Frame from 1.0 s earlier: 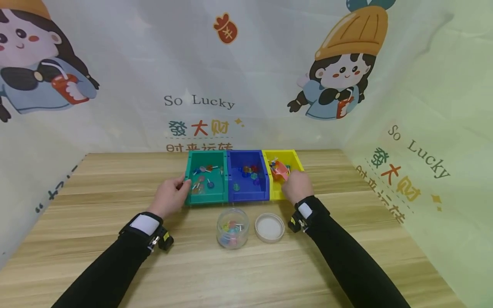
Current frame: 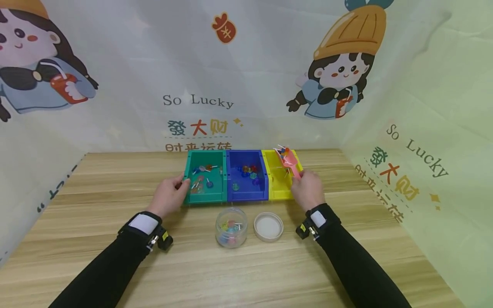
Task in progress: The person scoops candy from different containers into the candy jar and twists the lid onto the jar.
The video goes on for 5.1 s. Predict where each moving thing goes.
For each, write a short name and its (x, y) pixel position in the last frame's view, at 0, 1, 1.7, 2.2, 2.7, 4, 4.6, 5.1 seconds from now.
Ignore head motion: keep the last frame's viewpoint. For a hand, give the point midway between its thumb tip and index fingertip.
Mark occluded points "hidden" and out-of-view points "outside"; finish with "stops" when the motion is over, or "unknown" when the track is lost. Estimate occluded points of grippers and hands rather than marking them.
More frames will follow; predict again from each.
pink plastic scoop: (290, 161) (291, 158) (293, 159) (296, 159) (295, 161) (289, 167) (281, 174) (274, 181)
left hand: (186, 173) (189, 175) (199, 188) (205, 197) (215, 204) (227, 217) stops
right hand: (288, 176) (293, 173) (296, 174) (300, 175) (300, 176) (297, 180) (295, 183) (289, 189)

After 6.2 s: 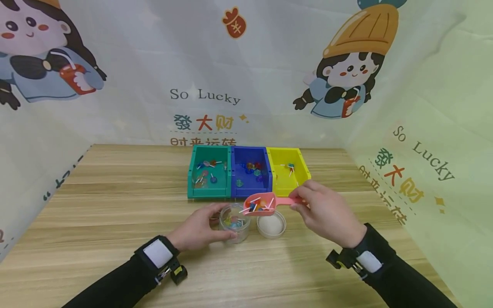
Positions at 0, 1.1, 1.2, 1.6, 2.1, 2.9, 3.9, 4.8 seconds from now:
pink plastic scoop: (265, 204) (263, 205) (263, 206) (262, 207) (262, 199) (259, 184) (252, 171) (240, 173)
left hand: (229, 214) (229, 214) (230, 214) (230, 215) (226, 202) (214, 182) (190, 162) (192, 168)
right hand: (282, 201) (281, 201) (281, 202) (281, 204) (280, 200) (277, 192) (268, 181) (257, 182)

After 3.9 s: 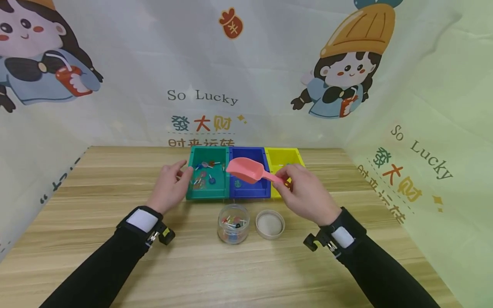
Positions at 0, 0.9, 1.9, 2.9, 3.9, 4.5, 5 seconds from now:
pink plastic scoop: (250, 171) (239, 174) (217, 181) (205, 181) (204, 167) (205, 163) (207, 161)
left hand: (188, 163) (190, 169) (190, 176) stops
right hand: (267, 182) (256, 183) (228, 173) (213, 177) (206, 174) (207, 176) (209, 178)

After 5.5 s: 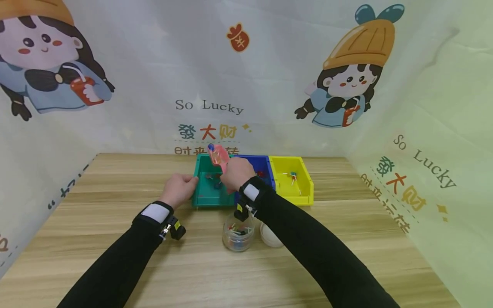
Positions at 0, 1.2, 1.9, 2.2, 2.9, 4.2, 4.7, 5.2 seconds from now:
pink plastic scoop: (220, 157) (235, 160) (248, 167) (251, 169) (254, 180) (267, 209) stops
left hand: (194, 183) (191, 171) (195, 174) (207, 187) (229, 219) (232, 223) stops
right hand: (222, 179) (243, 179) (257, 184) (261, 186) (267, 196) (283, 210) (280, 208) (282, 206)

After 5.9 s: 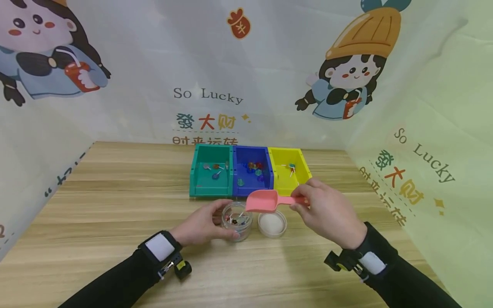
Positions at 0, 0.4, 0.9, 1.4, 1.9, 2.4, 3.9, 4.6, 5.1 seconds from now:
pink plastic scoop: (267, 201) (265, 199) (264, 191) (271, 179) (276, 178) (277, 178) (255, 181) (251, 170) (250, 169)
left hand: (231, 213) (229, 202) (218, 188) (203, 169) (189, 164) (193, 167) stops
right hand: (283, 200) (283, 200) (282, 198) (284, 194) (287, 192) (287, 191) (253, 180) (251, 173) (251, 171)

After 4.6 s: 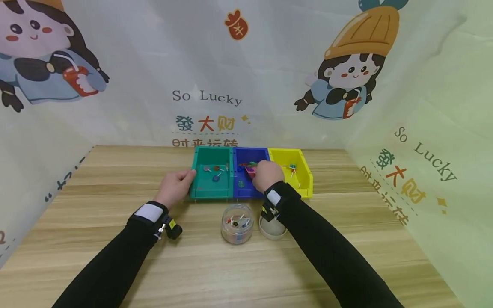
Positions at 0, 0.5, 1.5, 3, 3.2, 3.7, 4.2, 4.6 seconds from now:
pink plastic scoop: (251, 171) (250, 171) (246, 168) (259, 158) (262, 157) (269, 157) (277, 163) (281, 166)
left hand: (194, 175) (194, 173) (194, 174) (186, 166) (192, 169) (203, 182) (215, 199) (227, 213)
right hand: (251, 175) (252, 172) (246, 178) (264, 174) (269, 174) (278, 175) (287, 180) (293, 183)

